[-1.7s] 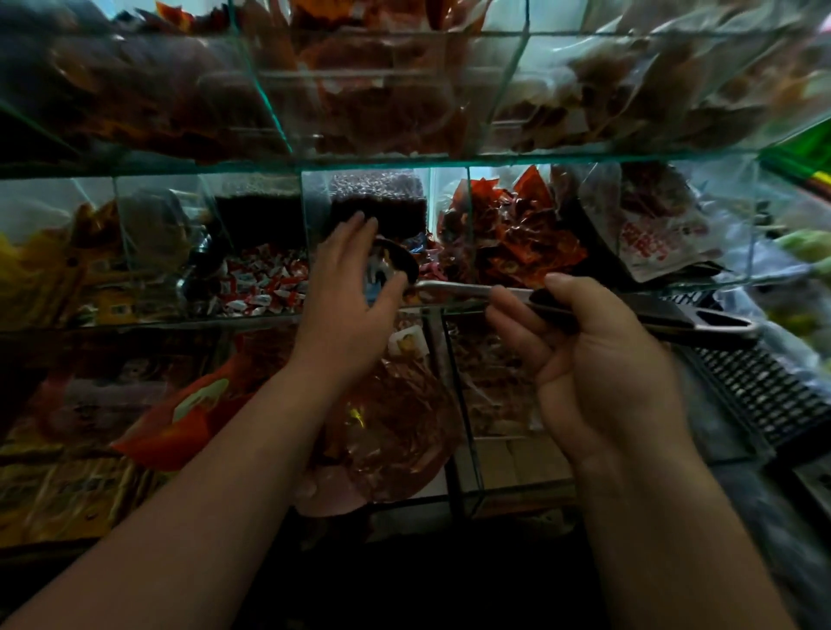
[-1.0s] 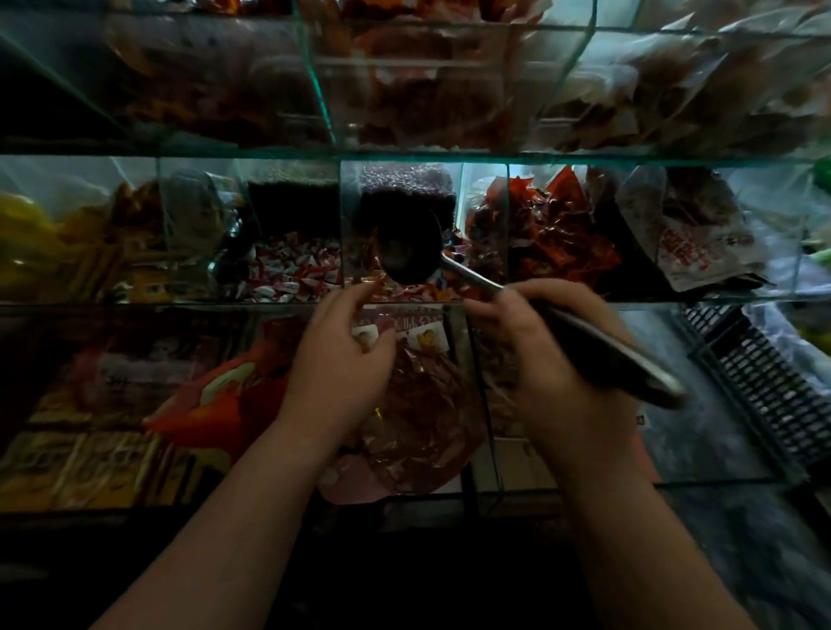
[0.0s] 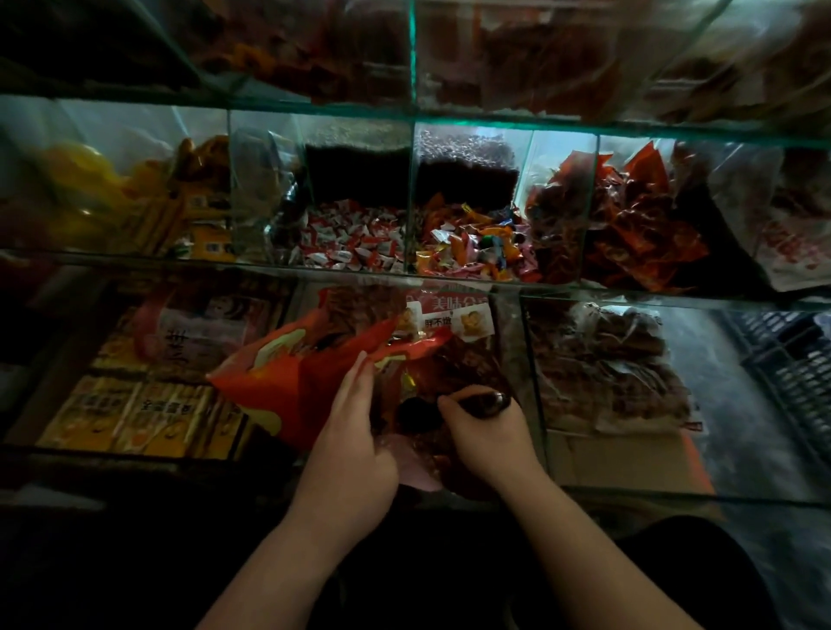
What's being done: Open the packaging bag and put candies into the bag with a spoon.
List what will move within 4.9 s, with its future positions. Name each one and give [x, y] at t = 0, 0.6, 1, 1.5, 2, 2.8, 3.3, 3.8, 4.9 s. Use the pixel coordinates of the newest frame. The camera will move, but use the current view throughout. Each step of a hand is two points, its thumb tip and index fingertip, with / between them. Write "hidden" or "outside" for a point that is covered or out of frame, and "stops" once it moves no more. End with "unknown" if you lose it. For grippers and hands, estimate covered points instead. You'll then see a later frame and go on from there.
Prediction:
black ladle with steel shaft: [454, 407] [477, 405] [524, 416] [593, 433] [681, 393] [499, 212] [597, 332] [505, 424] [445, 398]
red candy bag with clear window: [422, 396] [431, 400] [455, 403] [460, 406] [460, 406] [460, 406] [451, 396] [435, 394] hidden
scoop of orange and yellow wrapped candies: hidden hidden [408, 387] [458, 381] [526, 309] hidden hidden hidden hidden
left hand: [387, 436]/[369, 344] [386, 431]/[368, 338] [403, 412]/[382, 326] [465, 382]/[438, 342] [485, 311]/[471, 278] [438, 270]/[401, 231] [405, 352]/[405, 336] [376, 419]/[371, 326] unknown
right hand: [437, 394]/[431, 400] [480, 366]/[473, 385] [548, 395]/[539, 402] [615, 433]/[602, 418] [706, 397]/[709, 392] [483, 256]/[480, 233] [538, 427]/[548, 350] [488, 434]/[478, 416] [425, 403]/[431, 404]

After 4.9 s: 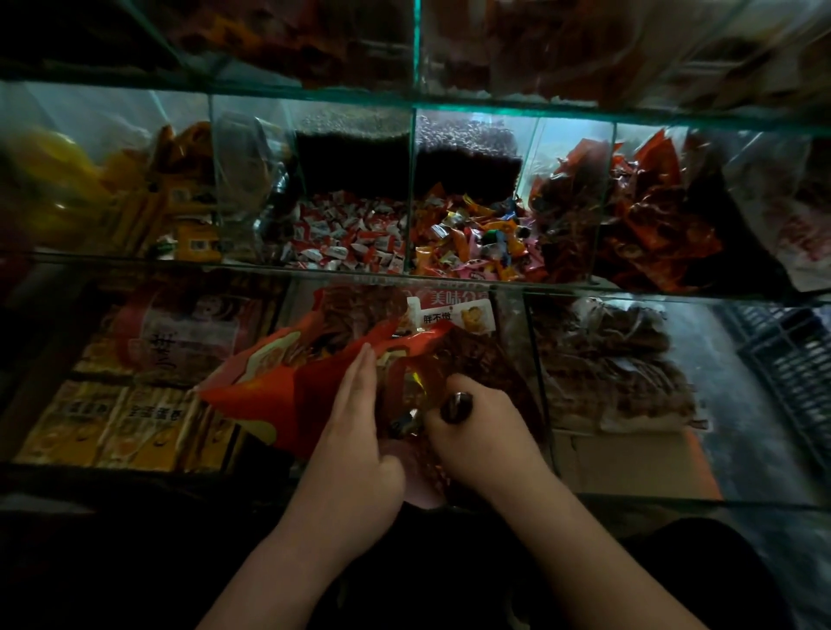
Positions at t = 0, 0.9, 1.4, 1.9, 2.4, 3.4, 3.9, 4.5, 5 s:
black ladle with steel shaft: [452, 408] [509, 415] [598, 428] [700, 450] [694, 350] [731, 402] [506, 439] [443, 430] [460, 393]
red candy bag with clear window: hidden [434, 405] [484, 418] [484, 418] [484, 418] [469, 407] [439, 396] [437, 381] [432, 398]
scoop of multicolored wrapped candies: hidden hidden [454, 400] [512, 377] [549, 269] hidden hidden hidden hidden
right hand: [431, 412]/[437, 414] [480, 400]/[480, 412] [641, 410]/[645, 439] [737, 439]/[789, 480] [719, 343]/[715, 343] outside/[794, 411] [486, 447]/[493, 441] [422, 436]/[417, 413] [446, 393]/[445, 395]

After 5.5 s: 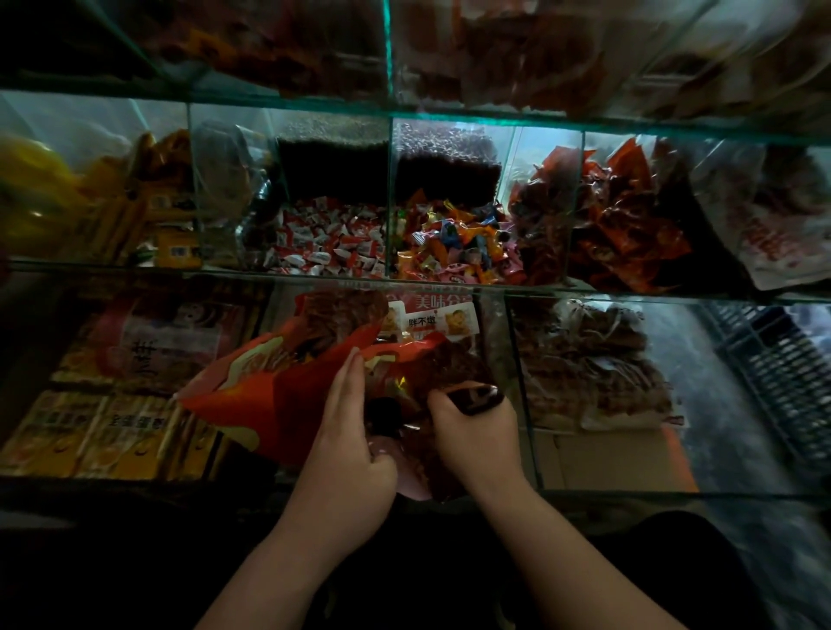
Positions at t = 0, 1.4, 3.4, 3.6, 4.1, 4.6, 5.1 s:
black ladle with steel shaft: [457, 401] [601, 451] [528, 461] [545, 502] [532, 452] [481, 449] [467, 433]
red candy bag with clear window: [413, 403] [460, 427] [439, 408] [433, 383] [439, 425] [440, 437] [447, 438]
left hand: [382, 445]/[360, 342] [436, 383]/[427, 341] [436, 454]/[369, 383] [408, 368]/[355, 297] [396, 432]/[360, 373] [411, 462]/[388, 392] unknown
right hand: [432, 395]/[435, 410] [629, 455]/[621, 443] [516, 478]/[524, 465] [513, 504]/[525, 497] [511, 460]/[514, 460] [471, 453]/[468, 437] [456, 428]/[455, 450]

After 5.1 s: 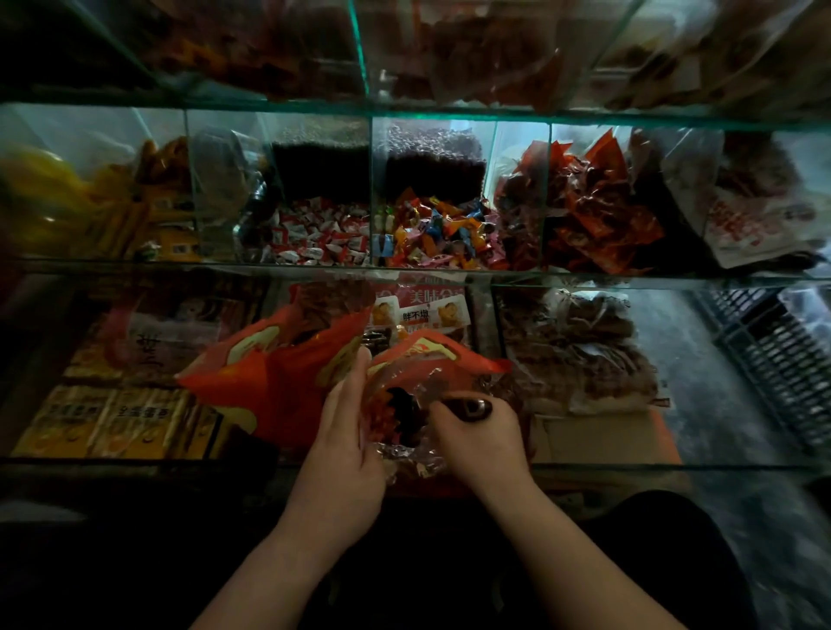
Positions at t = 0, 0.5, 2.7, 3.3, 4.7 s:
black ladle with steel shaft: [448, 408] [494, 411] hidden [496, 411] [594, 400]
red candy bag with clear window: [423, 406] [428, 404] [457, 397] [438, 410] [475, 397]
right hand: [438, 404]/[437, 424] [505, 401]/[500, 400] unknown

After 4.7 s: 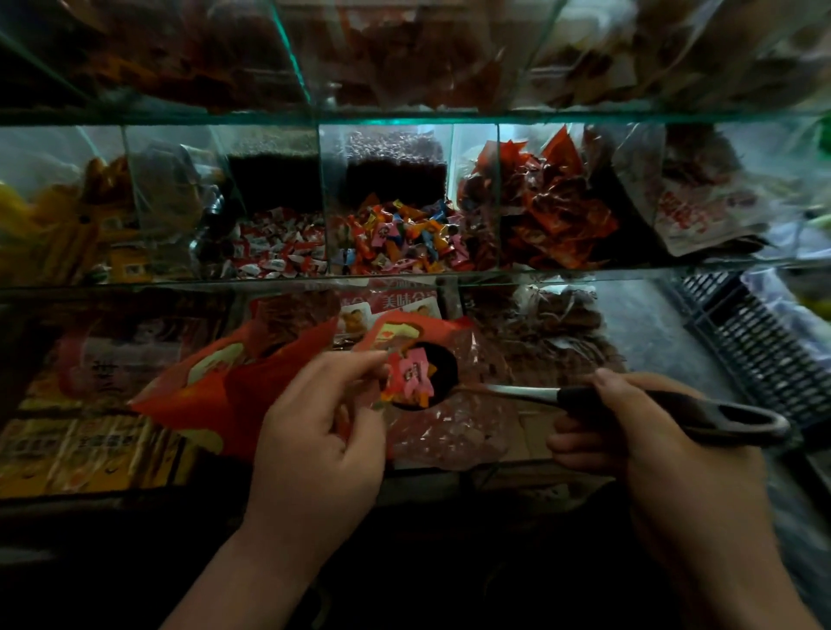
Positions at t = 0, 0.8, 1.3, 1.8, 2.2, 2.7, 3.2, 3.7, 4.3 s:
black ladle with steel shaft: [552, 396] [581, 325] [466, 194] [562, 286] [633, 423] [467, 402] [402, 408] [388, 414] [424, 396]
red candy bag with clear window: [435, 405] [435, 405] [435, 405] [435, 405] [437, 414] [428, 420] [392, 420] [384, 425] [426, 381]
scoop of pink and orange wrapped candies: [408, 377] [438, 251] [415, 179] hidden hidden hidden hidden hidden hidden
left hand: [367, 385]/[387, 351] [427, 254]/[415, 223] [384, 238]/[348, 204] [407, 381]/[345, 309] [384, 428]/[354, 355] [372, 368]/[398, 369] [314, 387]/[347, 385] [305, 397]/[339, 393] [341, 334]/[368, 327]
right hand: [593, 371]/[572, 391] [598, 319]/[603, 347] [460, 211]/[458, 198] [614, 276]/[592, 275] [683, 424]/[675, 430] [457, 417]/[452, 397] [397, 414]/[394, 406] [386, 408]/[392, 432] [417, 400]/[415, 395]

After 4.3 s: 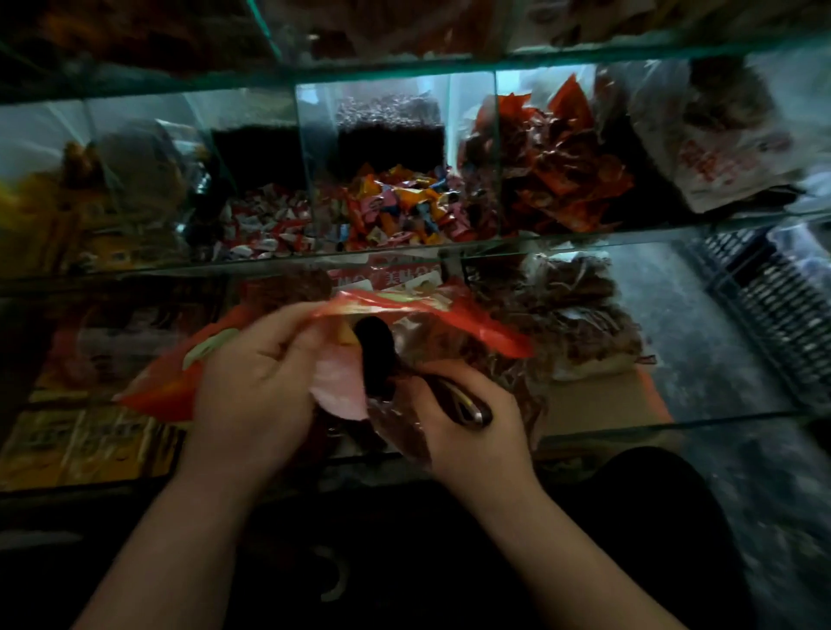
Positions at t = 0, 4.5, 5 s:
red candy bag with clear window: [415, 364] [359, 342] [381, 378]
left hand: [325, 316]/[352, 307] [265, 290]/[261, 273] [312, 335]/[313, 314]

